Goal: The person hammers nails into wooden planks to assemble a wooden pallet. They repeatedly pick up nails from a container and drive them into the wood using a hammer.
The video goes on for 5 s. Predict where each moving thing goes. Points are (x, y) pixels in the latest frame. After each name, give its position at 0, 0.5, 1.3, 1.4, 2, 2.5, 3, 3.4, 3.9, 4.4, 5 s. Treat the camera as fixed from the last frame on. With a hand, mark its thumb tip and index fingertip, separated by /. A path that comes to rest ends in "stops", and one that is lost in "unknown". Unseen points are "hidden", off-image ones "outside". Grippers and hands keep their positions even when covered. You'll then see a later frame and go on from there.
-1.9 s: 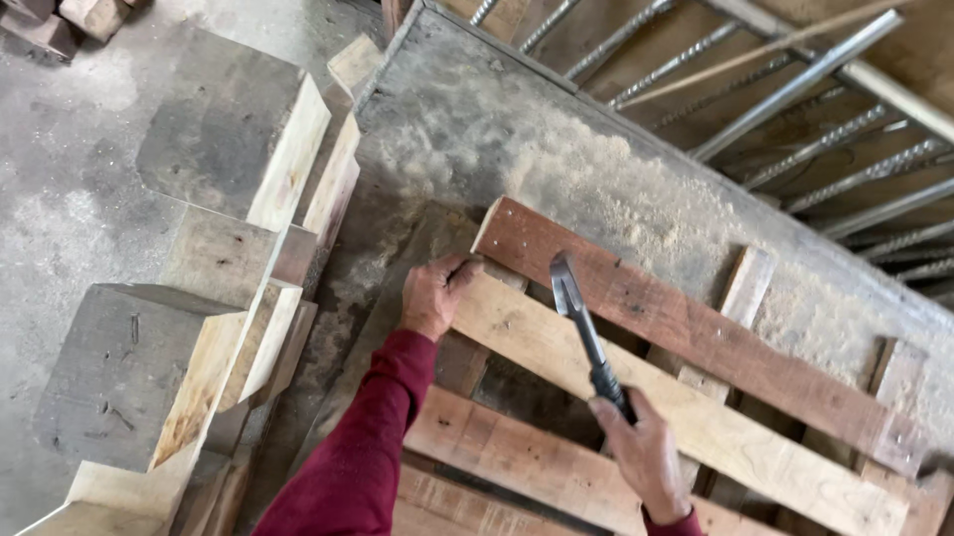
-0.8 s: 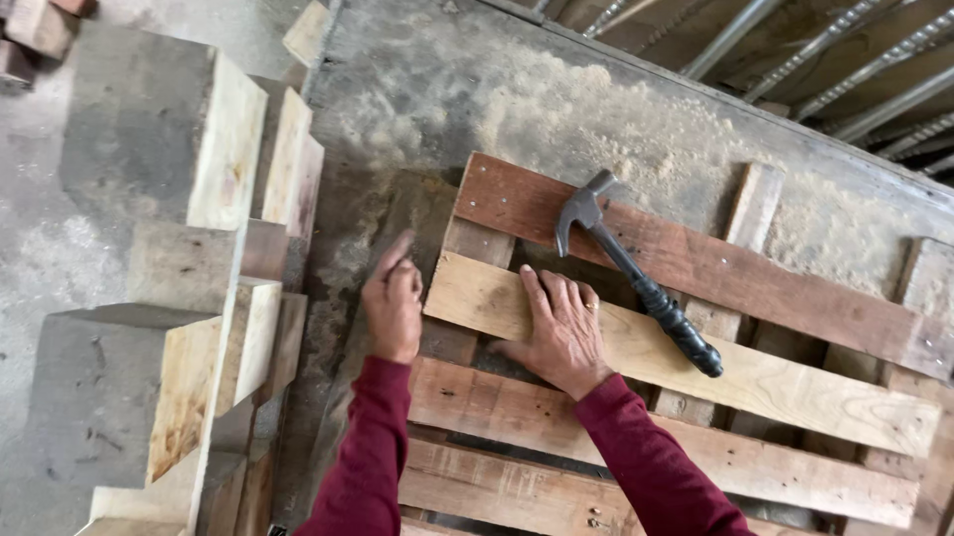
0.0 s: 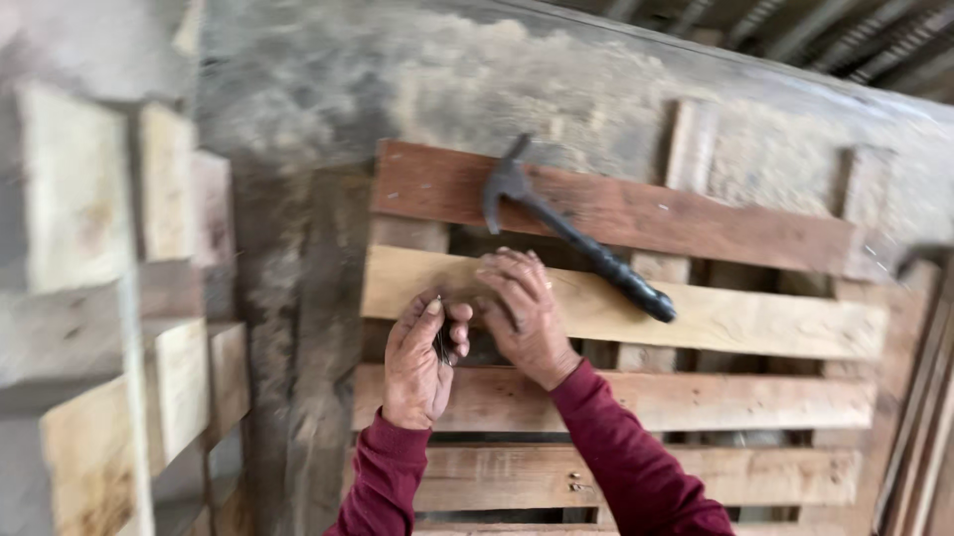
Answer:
claw hammer with black grip: (572, 235) (572, 235) (572, 235) (572, 235) (572, 235) (572, 235) (613, 240) (601, 277) (571, 319) (542, 314) (532, 322)
pale yellow wooden plank: (626, 310) (626, 310) (626, 310) (626, 310) (658, 323) (661, 318) (664, 350) stops
bunch of dark nails: (443, 337) (683, 353) (718, 362) (678, 361) (533, 326) (407, 296) (372, 277) (379, 279) (387, 276) (388, 274) (373, 272)
left hand: (435, 305)/(446, 293) (682, 342)/(687, 336) (720, 352)/(719, 355) (673, 345)/(673, 349) (412, 300)/(422, 306) (392, 268)/(406, 269) (404, 258)/(403, 258) (414, 260)/(408, 251) (424, 263)/(421, 253) (421, 264)/(419, 253) (386, 253)/(386, 243)
right hand: (490, 312)/(483, 278) (713, 363)/(728, 327) (736, 360)/(749, 333) (691, 353)/(697, 327) (441, 336)/(448, 250) (444, 335)/(454, 248) (616, 308)/(645, 248) (599, 342)/(605, 338) (569, 404)/(569, 381) (552, 386)/(563, 382) (547, 382)/(553, 385)

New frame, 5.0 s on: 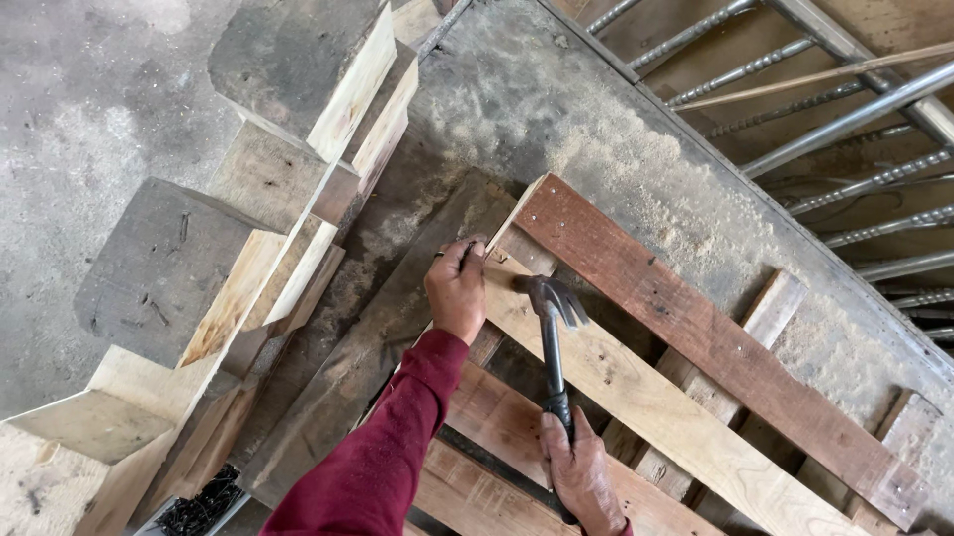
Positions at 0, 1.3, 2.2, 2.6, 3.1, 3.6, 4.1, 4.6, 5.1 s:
claw hammer with black grip: (553, 365) (572, 342) (711, 361) (589, 382) (566, 397) (551, 391) (689, 438) (677, 413) (682, 396)
bunch of dark nails: (456, 253) hidden hidden (439, 272) (460, 285) (454, 289) (413, 282) stops
left hand: (475, 244)/(477, 237) (457, 219)/(454, 232) (446, 222)/(445, 218) (424, 239)/(430, 244) (473, 284)/(476, 280) (488, 292)/(490, 284) (424, 274)/(426, 263) (416, 272)/(414, 261) (417, 272)/(421, 273)
right hand: (547, 417)/(546, 426) (582, 388)/(581, 393) (594, 396)/(586, 374) (564, 437)/(562, 433) (542, 456)/(548, 457) (540, 444)/(543, 443) (591, 461)/(579, 444) (606, 421)/(568, 409) (575, 436)/(572, 414)

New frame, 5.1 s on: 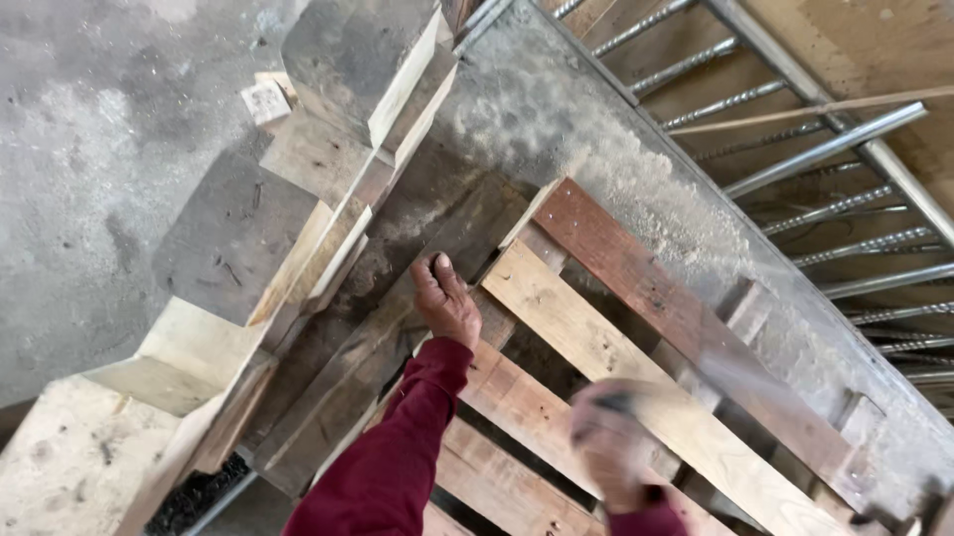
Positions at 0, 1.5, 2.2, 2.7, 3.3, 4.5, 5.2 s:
claw hammer with black grip: (686, 380) (515, 460) (597, 466) (528, 442) (501, 439) (527, 442) outside
bunch of dark nails: (435, 268) (435, 344) (401, 359) (399, 351) (397, 343) stops
left hand: (446, 262)/(447, 263) (460, 336)/(460, 328) (435, 364)/(424, 333) (435, 375)/(422, 344) (441, 358)/(428, 334) (435, 348)/(429, 331) (436, 346)/(431, 333)
right hand: (589, 415)/(583, 397) (508, 514)/(509, 523) (558, 513)/(556, 493) (521, 492)/(515, 490) (497, 487)/(503, 495) (523, 494)/(527, 492) outside/(667, 527)

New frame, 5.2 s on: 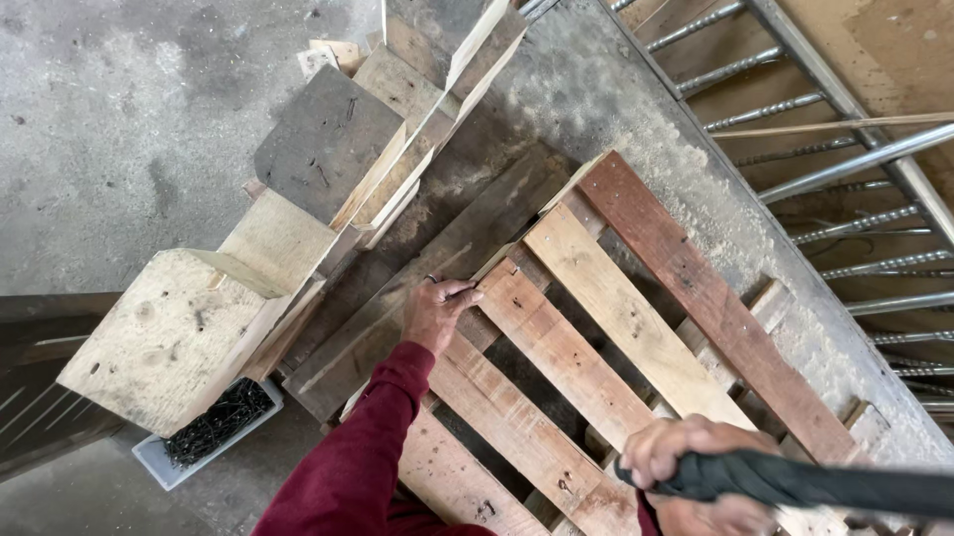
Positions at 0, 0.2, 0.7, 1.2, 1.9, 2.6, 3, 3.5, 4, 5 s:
claw hammer with black grip: (827, 485) (802, 467) (844, 480) (840, 436) (554, 372) (558, 394) (553, 387) (755, 479) (810, 517) (691, 421)
bunch of dark nails: (447, 289) (447, 293) (446, 287) (459, 292) (481, 301) (470, 286) (474, 283) (430, 288) (421, 279) (423, 282)
left hand: (481, 297)/(475, 286) (480, 298)/(473, 287) (475, 300)/(450, 295) (425, 265)/(434, 275) (470, 283)/(479, 281) (498, 286)/(494, 281) (507, 296)/(507, 285) (439, 286)/(442, 266) (425, 277)/(428, 272) (420, 273)/(421, 259)
right hand: (763, 503)/(713, 439) (682, 445)/(664, 407) (710, 427)/(650, 396) (682, 449)/(656, 398) (549, 405)/(545, 420) (540, 445)/(536, 444) (541, 436)/(537, 431) (604, 457)/(591, 425) (719, 491)/(685, 448) (604, 447)/(595, 420)

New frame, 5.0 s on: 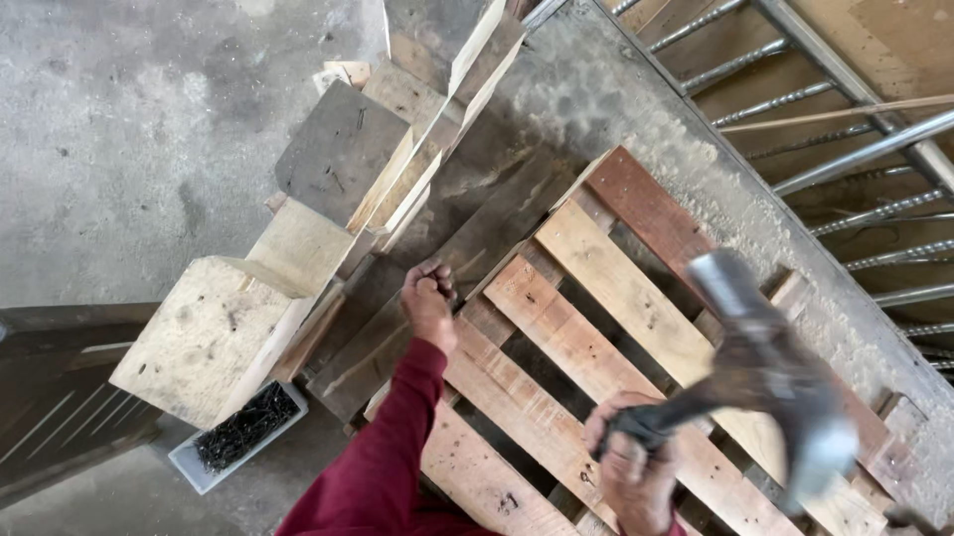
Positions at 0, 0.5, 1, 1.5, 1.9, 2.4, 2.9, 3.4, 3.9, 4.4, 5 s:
claw hammer with black grip: (708, 395) (564, 416) (569, 440) (504, 446) (510, 431) (531, 460) (515, 439) (630, 456) (690, 451) (838, 499) (680, 458)
bunch of dark nails: (438, 280) (443, 329) (427, 355) (433, 323) (437, 317) (408, 320) (401, 327) (409, 332) (405, 330) (409, 325) (392, 335)
left hand: (435, 272)/(435, 258) (430, 307)/(440, 304) (409, 324)/(423, 327) (461, 316)/(460, 309) (467, 325)/(467, 318) (437, 331)/(437, 302) (429, 343)/(425, 318) (432, 342)/(430, 325) (430, 339)/(428, 318) (434, 337)/(419, 325) (416, 334)/(396, 329)
right hand: (624, 424)/(613, 400) (559, 471)/(552, 465) (544, 493)/(549, 486) (489, 496)/(495, 496) (484, 477)/(483, 472) (490, 495)/(490, 479) (492, 483)/(492, 480) (567, 510)/(554, 480) (613, 478)/(591, 435) (826, 514)/outside (595, 473)/(563, 444)

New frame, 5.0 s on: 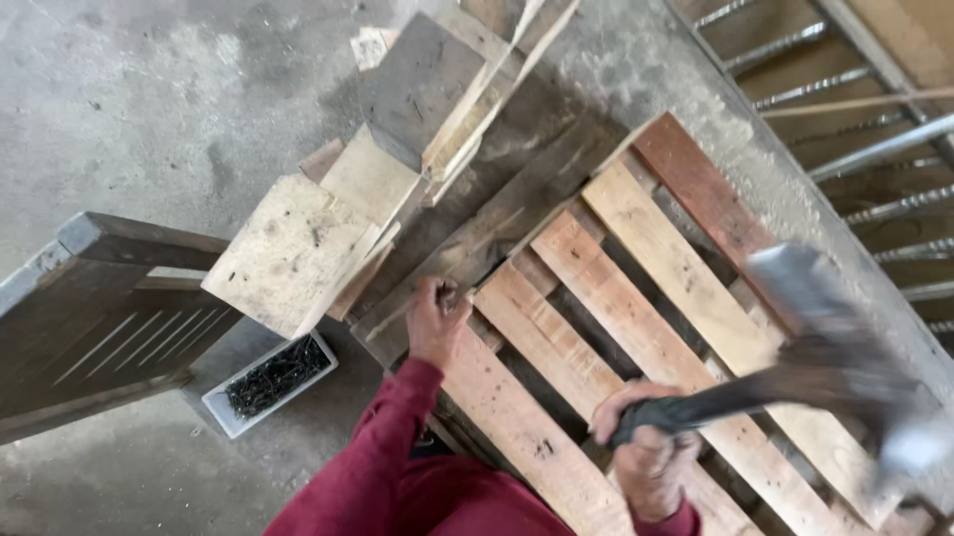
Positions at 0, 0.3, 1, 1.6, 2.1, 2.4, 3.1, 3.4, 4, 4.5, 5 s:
claw hammer with black grip: (753, 393) (559, 353) (580, 390) (548, 380) (557, 372) (839, 507) (570, 366) (826, 450) (545, 390) (703, 501) (725, 496)
bunch of dark nails: (446, 296) (448, 300) (422, 296) (463, 291) hidden hidden hidden hidden hidden hidden (461, 520)
left hand: (469, 296)/(449, 291) (452, 301)/(453, 286) (456, 307)/(456, 304) (492, 301)/(496, 292) (451, 293)/(445, 309) (444, 299)/(436, 311) (435, 297)/(429, 301) (442, 306)/(436, 299) (425, 287)/(422, 287) (483, 464)/(483, 456) (475, 524)/(473, 515)
right hand: (669, 407)/(631, 386) (568, 404)/(568, 412) (561, 433)/(561, 425) (556, 424)/(562, 427) (571, 396)/(573, 409) (780, 483)/(728, 442) (586, 391)/(593, 383) (713, 426)/(686, 387) (553, 419)/(555, 426) (684, 533)/(700, 513) outside/(554, 529)

